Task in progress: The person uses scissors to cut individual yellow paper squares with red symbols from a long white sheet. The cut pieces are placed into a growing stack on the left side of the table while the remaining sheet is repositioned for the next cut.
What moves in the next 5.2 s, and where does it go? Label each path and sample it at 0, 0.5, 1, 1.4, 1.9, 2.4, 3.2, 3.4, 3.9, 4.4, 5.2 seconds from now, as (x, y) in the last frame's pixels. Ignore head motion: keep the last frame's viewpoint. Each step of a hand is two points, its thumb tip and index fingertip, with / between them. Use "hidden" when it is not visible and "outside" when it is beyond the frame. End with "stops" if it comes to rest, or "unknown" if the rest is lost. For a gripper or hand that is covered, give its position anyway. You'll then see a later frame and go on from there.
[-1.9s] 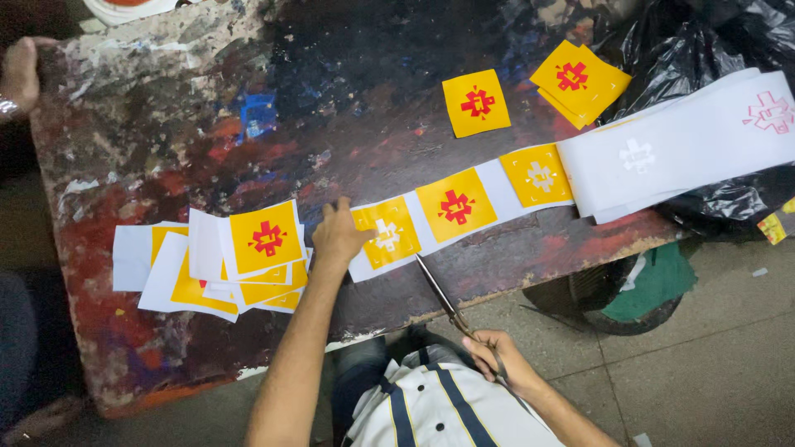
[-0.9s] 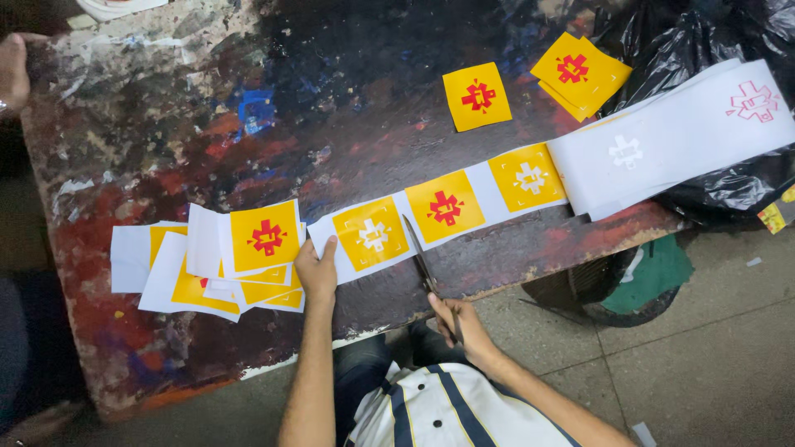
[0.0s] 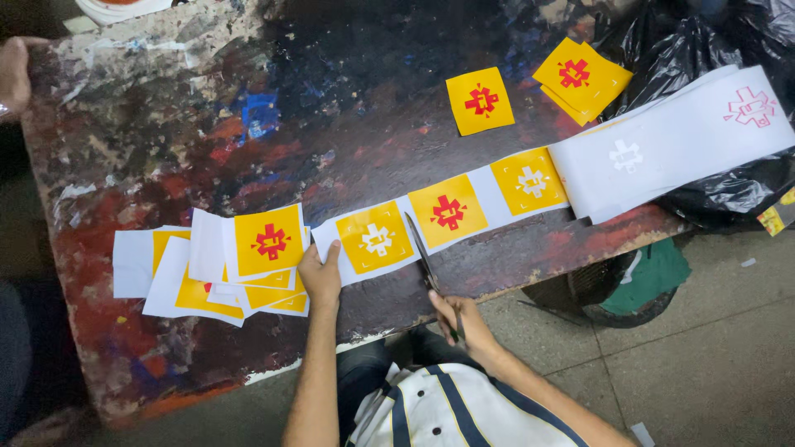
large metal scissors: (434, 283) (423, 261) (487, 299) (523, 300) (507, 264) (502, 260) (494, 231) (496, 232) (510, 260) (505, 266) (493, 295)
long white printed strip: (578, 178) (573, 174) (659, 150) stops
yellow square with white symbol: (373, 241) (371, 240) (367, 235) (381, 228) (381, 228) (381, 228) (381, 228) (381, 228) (381, 228) (353, 225) (268, 240)
yellow square with red symbol: (447, 212) (447, 211) (447, 211) (447, 211) (448, 207) (448, 207) (443, 207) (445, 206) (445, 205) (322, 204) (224, 229)
left hand: (336, 244)/(334, 242) (336, 246)/(334, 242) (376, 254)/(329, 229) (460, 245)/(448, 212) (450, 243)/(442, 217) (450, 243)/(442, 217) (448, 243)/(440, 218) (445, 235)/(438, 217) (431, 210)/(415, 187) (314, 225)/(295, 217) (454, 183)/(435, 191)
right hand: (432, 294)/(442, 320) (420, 274)/(432, 298) (498, 313)/(500, 342) (546, 305)/(537, 339) (513, 276)/(518, 306) (504, 270)/(513, 297) (496, 242)/(505, 270) (492, 245)/(506, 269) (518, 272)/(525, 299) (514, 280)/(520, 306) (502, 310)/(510, 335)

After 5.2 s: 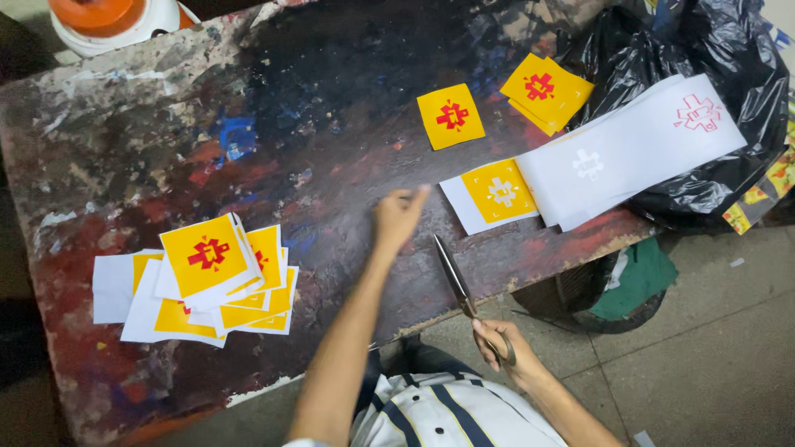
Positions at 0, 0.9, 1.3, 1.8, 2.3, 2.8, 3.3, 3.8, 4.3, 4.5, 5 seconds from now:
large metal scissors: (468, 308) (445, 338) (443, 346) (454, 339) (407, 323) (378, 295) (379, 297) (372, 271) (430, 305) (474, 311) (458, 282)
long white printed strip: (590, 163) (392, 224) (416, 209) (510, 172) stops
yellow square with white symbol: (498, 192) (315, 244) (315, 248) (315, 248) (316, 249) (311, 252) (304, 250) (306, 252) (290, 264) (302, 264) (302, 264)
left hand: (424, 199)/(407, 208) (331, 240)/(293, 207) (442, 173)/(399, 132) (422, 193)/(421, 169) (354, 272)/(343, 246) (352, 276)/(344, 252) (347, 272)/(347, 254) (349, 273)/(349, 256) (345, 292)/(325, 266) (403, 278)/(381, 244) (417, 253)/(398, 217)
right hand: (477, 322)/(487, 347) (456, 359)/(473, 375) (453, 367)/(474, 381) (460, 357)/(475, 378) (420, 329)/(422, 362) (377, 308)/(387, 335) (377, 309)/(392, 334) (370, 284)/(384, 308) (441, 319)/(448, 346) (487, 319)/(490, 355) (472, 286)/(469, 319)

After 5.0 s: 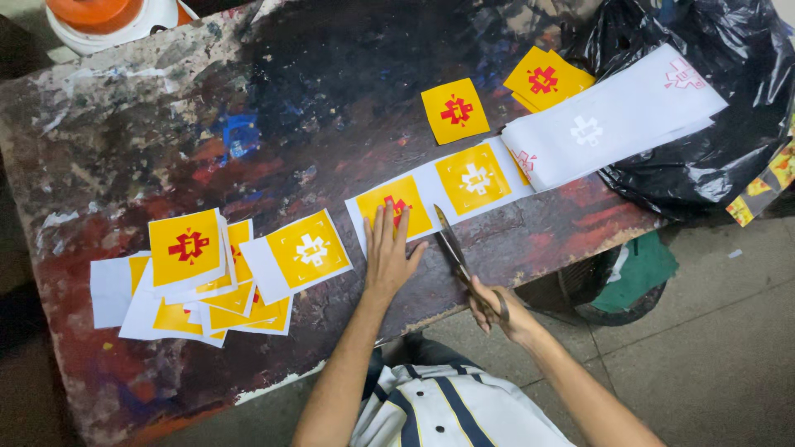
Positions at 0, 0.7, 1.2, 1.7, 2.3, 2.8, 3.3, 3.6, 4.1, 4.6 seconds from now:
large metal scissors: (465, 273) (453, 261) (444, 230) (451, 243) (479, 283) (513, 294) (509, 302) (480, 318) (471, 320) (447, 285)
long white printed strip: (540, 153) (540, 153) (540, 153) (540, 153) (540, 153) (600, 146) (562, 162) (475, 203) (469, 190) (469, 190)
yellow square with red symbol: (394, 211) (395, 214) (395, 214) (381, 218) (276, 255) stops
yellow square with white symbol: (475, 179) (475, 179) (475, 179) (475, 179) (475, 179) (481, 184) (460, 211) (379, 235) stops
left hand: (423, 245)/(404, 210) (408, 242)/(409, 215) (406, 241)/(409, 216) (370, 248)/(381, 217) (372, 244)/(359, 222) (469, 194)/(424, 161) (441, 221)/(430, 208) (362, 244)/(333, 211) (413, 266)/(397, 232) (402, 259)/(398, 244)
right hand: (478, 277)/(476, 310) (454, 273)/(466, 297) (443, 235)/(452, 264) (453, 253)/(463, 276) (489, 296)/(497, 324) (521, 310)/(524, 337) (517, 317)/(523, 343) (489, 332)/(503, 357) (487, 319)/(486, 352) (453, 296)/(462, 327)

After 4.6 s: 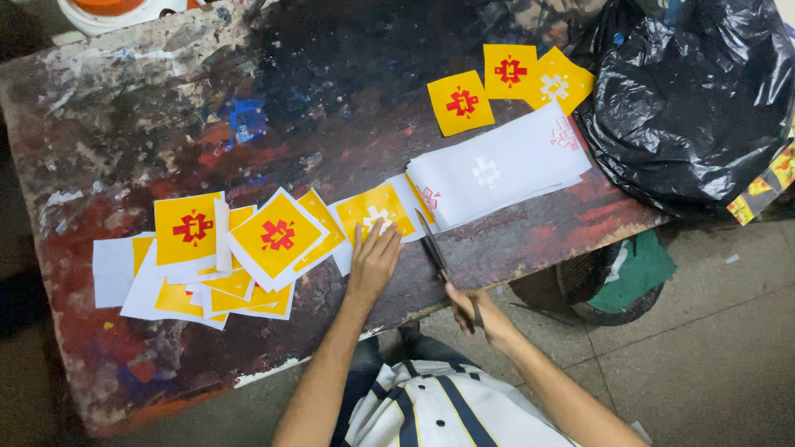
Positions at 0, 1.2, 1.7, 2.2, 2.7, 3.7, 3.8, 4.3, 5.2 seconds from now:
large metal scissors: (446, 276) (428, 240) (435, 267) (445, 305) (456, 308) (449, 316) (449, 316) (456, 324) (478, 329)
long white printed strip: (466, 184) (466, 184) (466, 184) (466, 184) (507, 166) (426, 193) (426, 194) (532, 150) (544, 151)
yellow square with white symbol: (375, 220) (375, 219) (308, 217) (279, 214) stops
yellow square with white symbol: hidden hidden hidden hidden hidden hidden hidden (454, 189) (448, 167)
left hand: (402, 248)/(399, 233) (394, 247)/(396, 231) (284, 251)/(278, 236) (342, 236)/(329, 209) (447, 190)/(412, 181) (368, 220)/(328, 213) (367, 219)/(330, 220) (599, 134)/(551, 76) (539, 163)/(513, 133)
right hand: (452, 286)/(460, 318) (425, 247)/(438, 272) (440, 278)/(453, 305) (451, 318)/(465, 340) (461, 321)/(474, 342) (455, 333)/(475, 349) (456, 332)/(474, 348) (455, 335)/(474, 350) (477, 342)/(492, 361)

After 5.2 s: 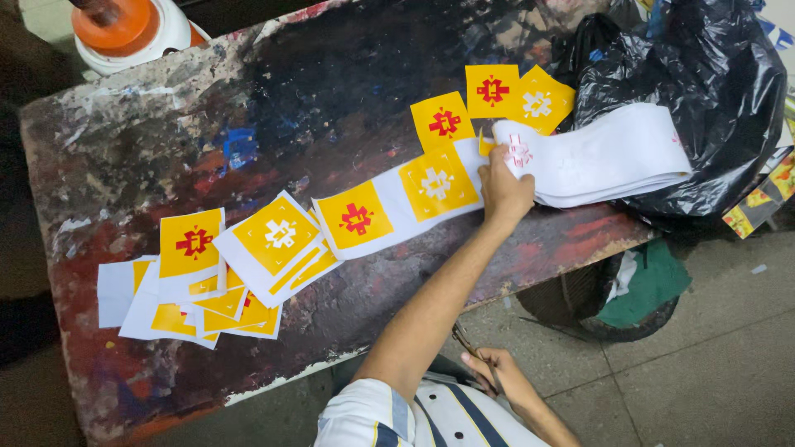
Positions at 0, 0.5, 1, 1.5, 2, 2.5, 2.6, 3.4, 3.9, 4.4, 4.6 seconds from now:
large metal scissors: (467, 344) (457, 331) (440, 330) (402, 304) (395, 289) (392, 285) (387, 269) (406, 280) (413, 295) (419, 292) (420, 297)
long white printed strip: (528, 168) (495, 184) (484, 194) (474, 192) (470, 193) (467, 192) (470, 193) (509, 185) stops
yellow square with white symbol: (273, 237) (273, 237) (273, 237) (273, 237) (273, 237) (273, 237) (273, 237) (273, 237) (303, 208) (149, 202) hidden
yellow square with red symbol: (355, 220) (331, 189) (335, 239) (331, 246) (331, 243) (331, 243) (332, 244) (295, 250) (302, 244) (151, 245) (185, 256)
yellow square with white symbol: (436, 184) (418, 188) (419, 209) (412, 214) stops
left hand: (524, 179)/(498, 150) (345, 194)/(309, 176) (318, 261)/(317, 256) (308, 268)/(313, 264) (307, 268)/(313, 263) (307, 265)/(316, 263) (308, 266)/(316, 264) (278, 261)/(259, 257) (295, 252)/(268, 250) (153, 262)/(138, 251) (177, 267)/(137, 262)
right hand: (465, 357)/(481, 377) (465, 347)/(477, 370) (452, 345)/(462, 369) (407, 317)/(412, 343) (396, 301)/(406, 327) (390, 294)/(401, 319) (388, 283)/(398, 309) (409, 294)/(420, 316) (415, 306)/(426, 328) (421, 306)/(432, 327) (423, 311)/(433, 332)

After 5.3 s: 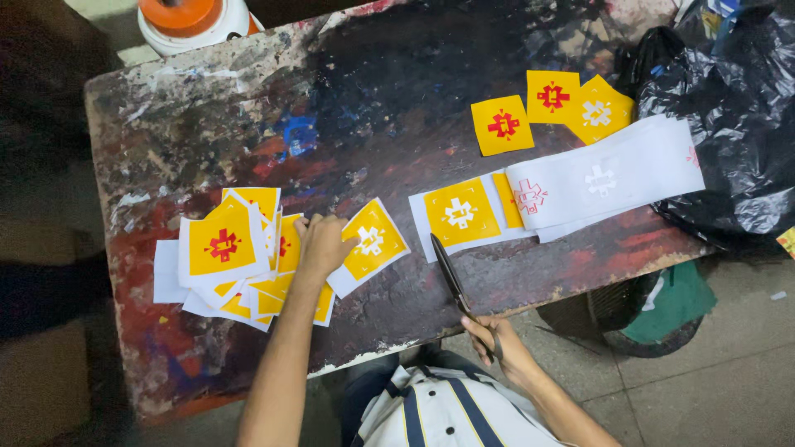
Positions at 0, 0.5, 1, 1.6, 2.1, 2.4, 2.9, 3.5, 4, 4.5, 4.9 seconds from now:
large metal scissors: (463, 305) (462, 318) (498, 312) (491, 320) (475, 331) (476, 333) (450, 302) (443, 294) (437, 271) (433, 262) (442, 289)
long white printed strip: (560, 190) (560, 190) (559, 188) (561, 186) (484, 211) (482, 212) (480, 209) (478, 212) (478, 212) (507, 207) (519, 201)
yellow square with white symbol: (366, 243) (216, 240) stops
yellow square with white symbol: (460, 214) (460, 214) (458, 213) (457, 211) (388, 234) (388, 237) (386, 236) (384, 238) (386, 240) (386, 240) (383, 284)
left hand: (358, 239)/(345, 227) (230, 247)/(181, 233) (454, 228)/(415, 203) (433, 223)/(420, 217) (350, 253)/(344, 245) (364, 270)/(377, 261) (403, 261)/(393, 254) (403, 261)/(394, 254) (403, 263)/(394, 256) (403, 263)/(394, 255) (353, 280)/(352, 271)
right hand: (466, 319)/(478, 340) (466, 333)/(479, 353) (502, 329)/(509, 353) (498, 338)/(505, 361) (486, 349)/(496, 373) (488, 347)/(495, 377) (454, 314)/(459, 343) (443, 307)/(452, 332) (435, 281)/(444, 308) (428, 271)/(439, 294) (450, 300)/(459, 326)

